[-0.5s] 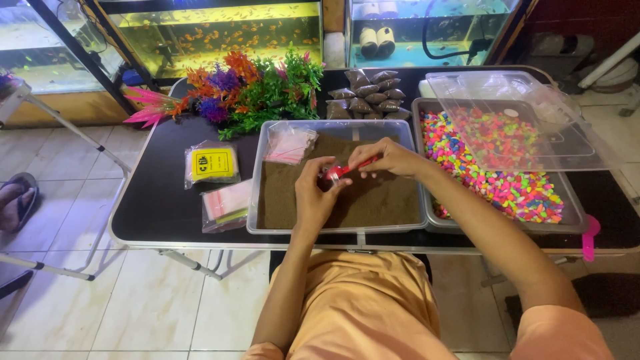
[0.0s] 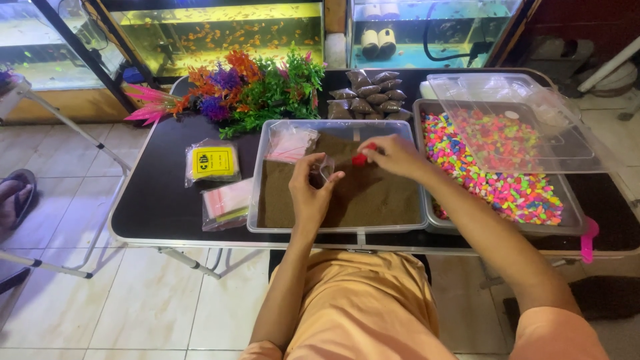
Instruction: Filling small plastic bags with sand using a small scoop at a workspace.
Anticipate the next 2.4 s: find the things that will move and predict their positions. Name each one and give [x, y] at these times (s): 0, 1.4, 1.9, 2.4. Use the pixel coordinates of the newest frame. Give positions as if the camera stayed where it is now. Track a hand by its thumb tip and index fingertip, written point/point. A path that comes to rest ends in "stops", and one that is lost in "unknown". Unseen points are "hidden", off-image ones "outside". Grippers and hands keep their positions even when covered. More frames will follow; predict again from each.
small red plastic scoop: [365, 154] [359, 147] [355, 158] [355, 145]
left hand: [345, 173]/[324, 155] [348, 178]/[325, 156] [354, 184]/[335, 158] [340, 171]/[319, 150]
right hand: [365, 155]/[358, 153] [371, 133]/[357, 137] [357, 160]/[346, 155] [368, 142]/[359, 139]

